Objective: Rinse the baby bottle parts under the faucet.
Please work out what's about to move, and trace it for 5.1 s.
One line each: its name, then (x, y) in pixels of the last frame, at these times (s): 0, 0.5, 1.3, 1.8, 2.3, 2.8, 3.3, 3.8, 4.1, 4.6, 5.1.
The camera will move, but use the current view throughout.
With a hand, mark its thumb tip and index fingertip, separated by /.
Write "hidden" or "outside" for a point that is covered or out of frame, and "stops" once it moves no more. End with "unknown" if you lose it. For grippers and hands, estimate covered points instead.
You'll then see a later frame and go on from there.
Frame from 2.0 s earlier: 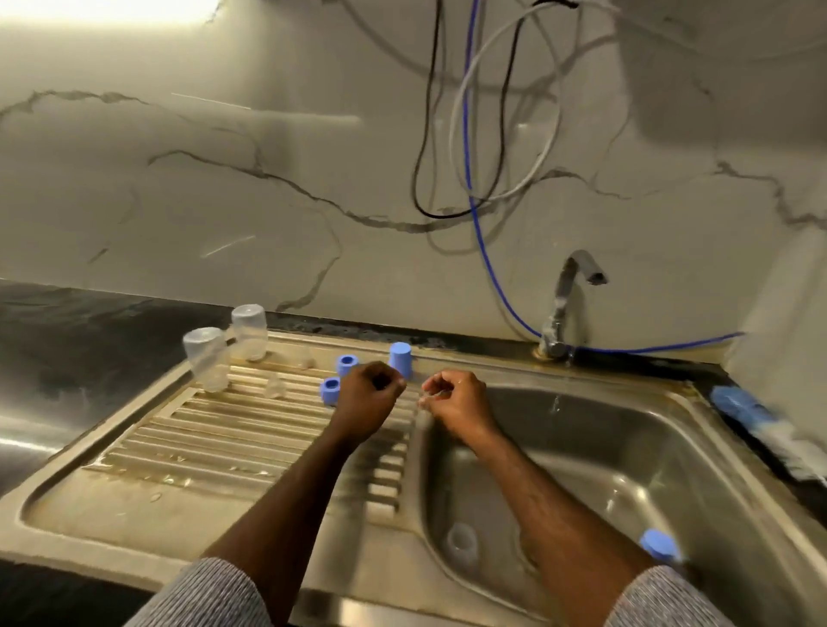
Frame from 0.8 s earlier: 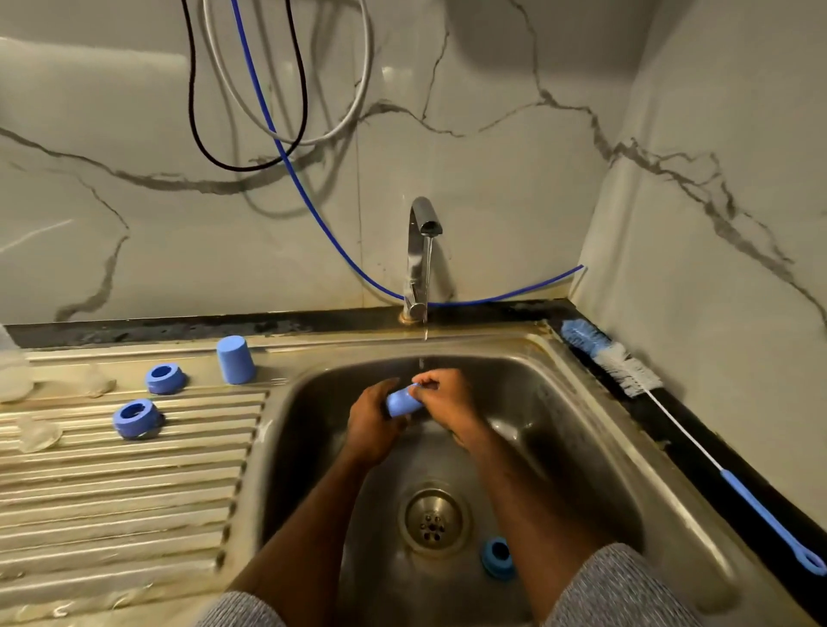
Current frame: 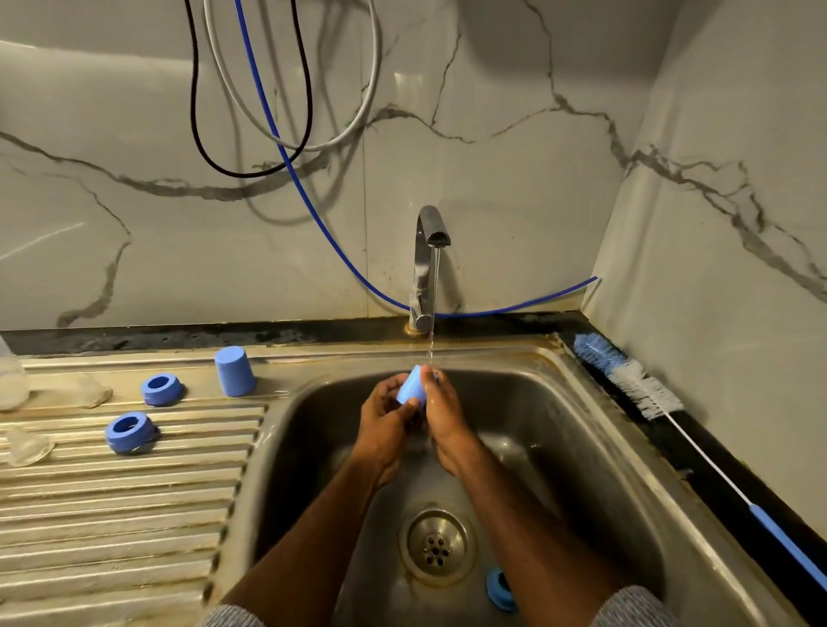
blue bottle cap: (412, 388) (418, 397) (413, 388) (431, 386) (420, 381) (423, 384) (417, 404) (422, 434) (426, 432) (424, 430) (424, 445)
left hand: (415, 405)/(413, 385) (433, 410)/(423, 380) (394, 377)/(425, 388) (434, 419)/(423, 381) (408, 388)/(436, 392) (428, 400)/(428, 395) (427, 414)/(410, 378) (386, 418)/(394, 409) (389, 422)/(398, 413) stops
right hand: (420, 368)/(413, 369) (429, 373)/(416, 379) (416, 377)/(407, 374) (434, 370)/(433, 379) (415, 382)/(415, 360) (437, 363)/(423, 364) (421, 425)/(412, 391) (418, 445)/(422, 423) (416, 446)/(425, 419) (416, 446)/(423, 422) (415, 456)/(425, 435)

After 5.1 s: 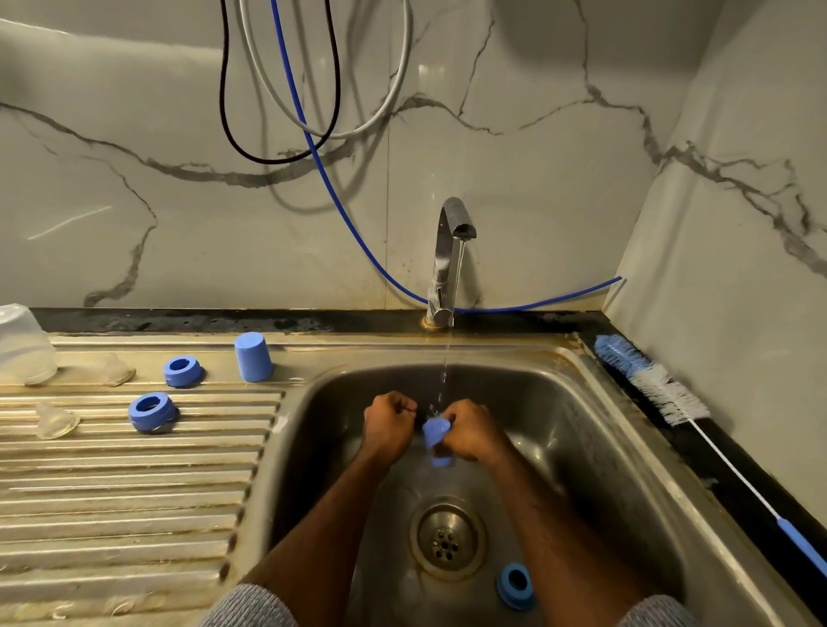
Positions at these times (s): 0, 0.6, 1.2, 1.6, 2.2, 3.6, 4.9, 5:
blue bottle cap: (438, 440) (443, 410) (433, 429) (352, 407) (230, 387) stops
small clear baby bottle: hidden hidden hidden hidden hidden (437, 425) (447, 400) (441, 399)
left hand: (403, 415)/(413, 409) (408, 423)/(416, 419) (398, 422)/(404, 417) (277, 403)/(285, 405) (152, 432)/(153, 441) (386, 418)/(390, 411) (441, 398)/(447, 395) (417, 385)/(446, 401)
right hand: (428, 450)/(438, 430) (441, 428)/(442, 399) (421, 431)/(443, 416) (344, 426)/(348, 383) (221, 404)/(231, 347) (440, 421)/(445, 410) (446, 364)/(441, 377) (447, 365)/(427, 377)

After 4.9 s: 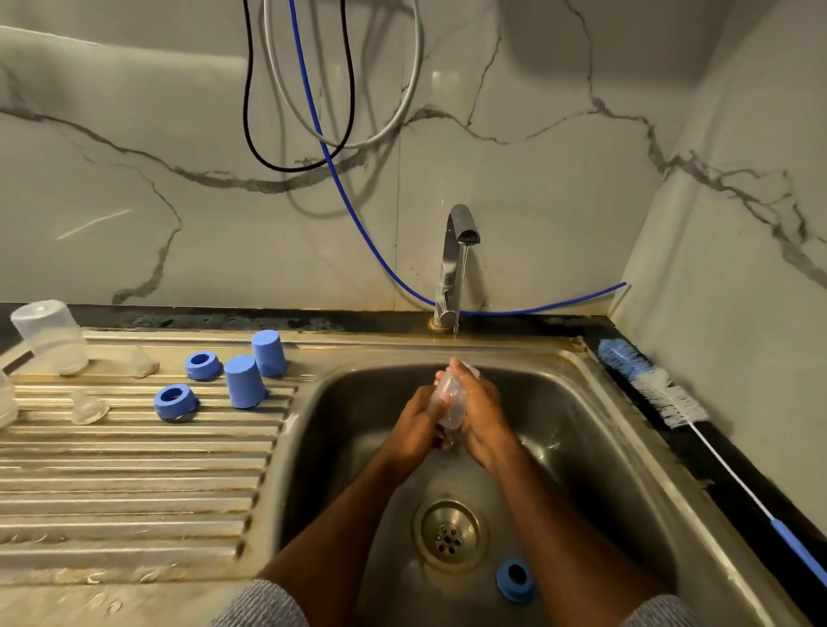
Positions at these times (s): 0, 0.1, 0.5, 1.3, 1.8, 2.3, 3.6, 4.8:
small clear baby bottle: (451, 398) (445, 398) (436, 396) (442, 421) (450, 424) (440, 426) (448, 421) (463, 402)
left hand: (446, 397)/(451, 394) (422, 384)/(450, 400) (413, 381)/(434, 395) (417, 412)/(423, 414) (412, 411)/(419, 411) (413, 414)/(422, 414) (414, 416)/(423, 414) (441, 432)/(452, 404)
right hand: (451, 363)/(446, 377) (452, 365)/(432, 376) (428, 390)/(433, 375) (433, 420)/(451, 393) (436, 436)/(448, 406) (431, 426)/(445, 400) (432, 422)/(454, 400) (472, 382)/(468, 400)

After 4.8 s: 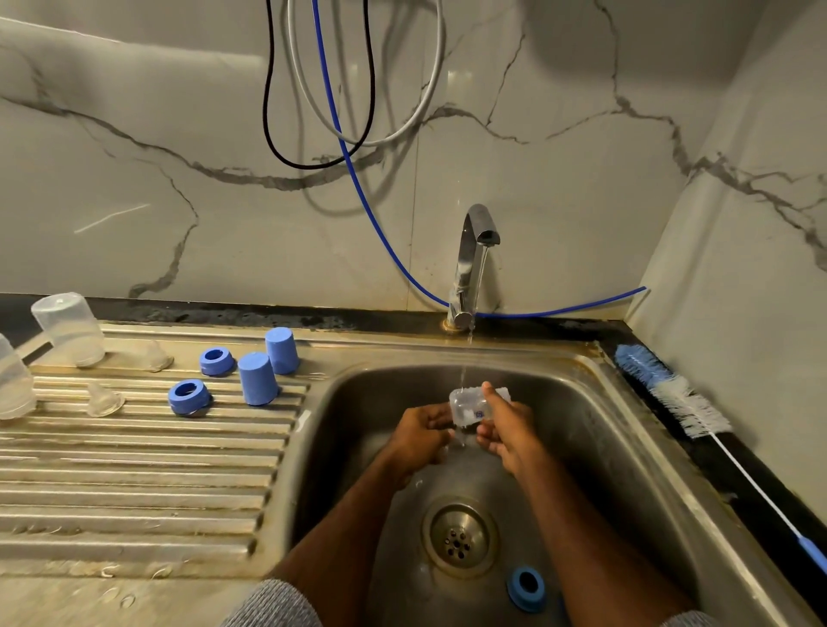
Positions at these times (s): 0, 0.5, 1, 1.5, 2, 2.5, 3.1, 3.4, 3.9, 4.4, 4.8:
small clear baby bottle: (476, 405) (470, 408) (457, 412) (451, 399) (456, 423) (455, 427) (451, 415) (457, 416) (446, 407) (451, 422) (454, 428)
left hand: (453, 435)/(465, 407) (456, 417)/(466, 421) (441, 406)/(445, 408) (436, 396)/(453, 405) (426, 422)/(436, 412) (439, 425)/(444, 423) (439, 394)/(444, 406) (443, 411)/(456, 410) (430, 395)/(450, 416) (449, 435)/(441, 419) (435, 441)/(430, 422)
right hand: (485, 385)/(481, 403) (478, 388)/(475, 405) (453, 379)/(460, 383) (457, 383)/(448, 386) (447, 440)/(455, 403) (446, 411)/(456, 413) (463, 397)/(450, 414) (478, 395)/(452, 429) (453, 388)/(457, 401) (440, 419)/(465, 402) (444, 436)/(450, 403)

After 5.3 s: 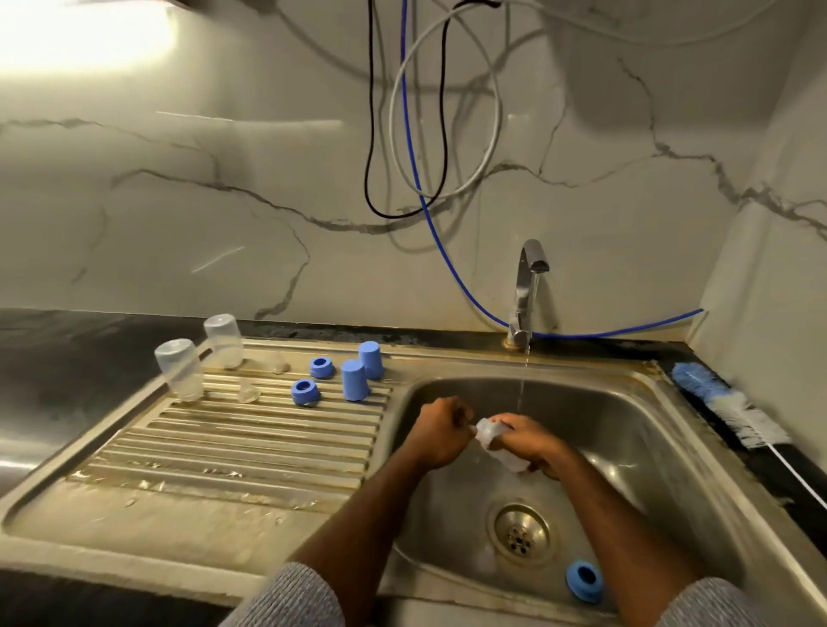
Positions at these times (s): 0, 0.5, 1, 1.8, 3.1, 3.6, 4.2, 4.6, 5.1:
small clear baby bottle: (501, 443) (458, 439) (221, 397) (121, 410) (151, 417) (151, 417) hidden hidden hidden
clear silicone bottle nipple: hidden hidden hidden hidden hidden (503, 442) (515, 427) (517, 419) (519, 420)
left hand: (471, 428)/(466, 425) (365, 415)/(362, 405) (175, 442)/(173, 439) (92, 451)/(88, 449) (482, 435)/(480, 440) (481, 433)/(487, 428) (514, 437)/(506, 422) (505, 425)/(519, 429) (517, 417)/(522, 414)
right hand: (487, 442)/(484, 426) (444, 443)/(448, 401) (212, 416)/(220, 365) (117, 427)/(133, 370) (499, 556)/(484, 538) (509, 442)/(509, 443) (528, 423)/(522, 417) stops

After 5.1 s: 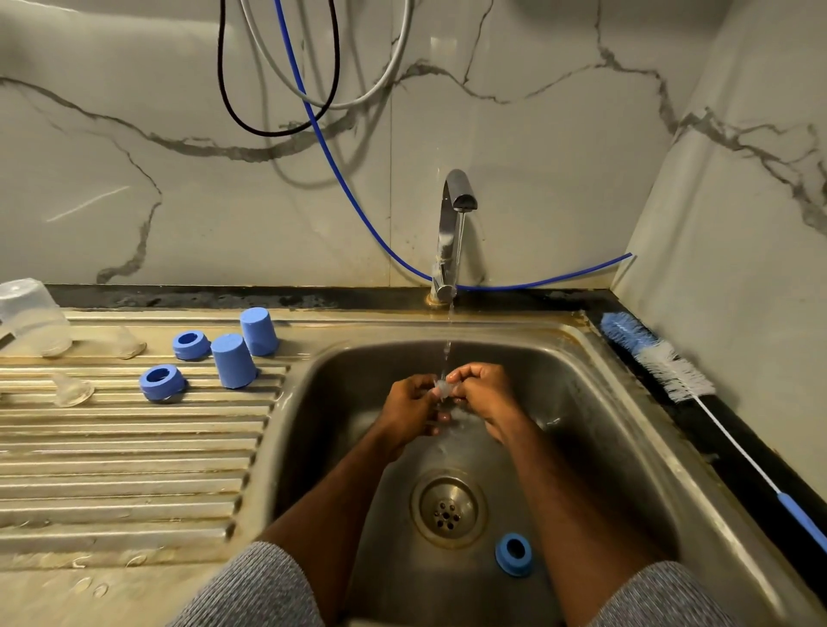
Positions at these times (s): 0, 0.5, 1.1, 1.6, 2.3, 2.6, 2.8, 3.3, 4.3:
clear silicone bottle nipple: (445, 389) (445, 383) (439, 382) (440, 379) (447, 377) (442, 378) (441, 380) (439, 375) (439, 373)
left hand: (442, 387)/(448, 382) (444, 386)/(440, 378) (442, 393)/(440, 379) (439, 387)/(434, 368) (445, 384)/(443, 379) (437, 386)/(436, 374) (445, 391)/(446, 375) (439, 374)/(446, 372) (436, 384)/(431, 365)
right hand: (448, 392)/(446, 383) (448, 388)/(450, 373) (440, 382)/(441, 372) (446, 383)/(444, 370) (457, 381)/(451, 368) (450, 378)/(448, 367) (448, 380)/(445, 368) (442, 371)/(440, 366) (448, 371)/(445, 357)

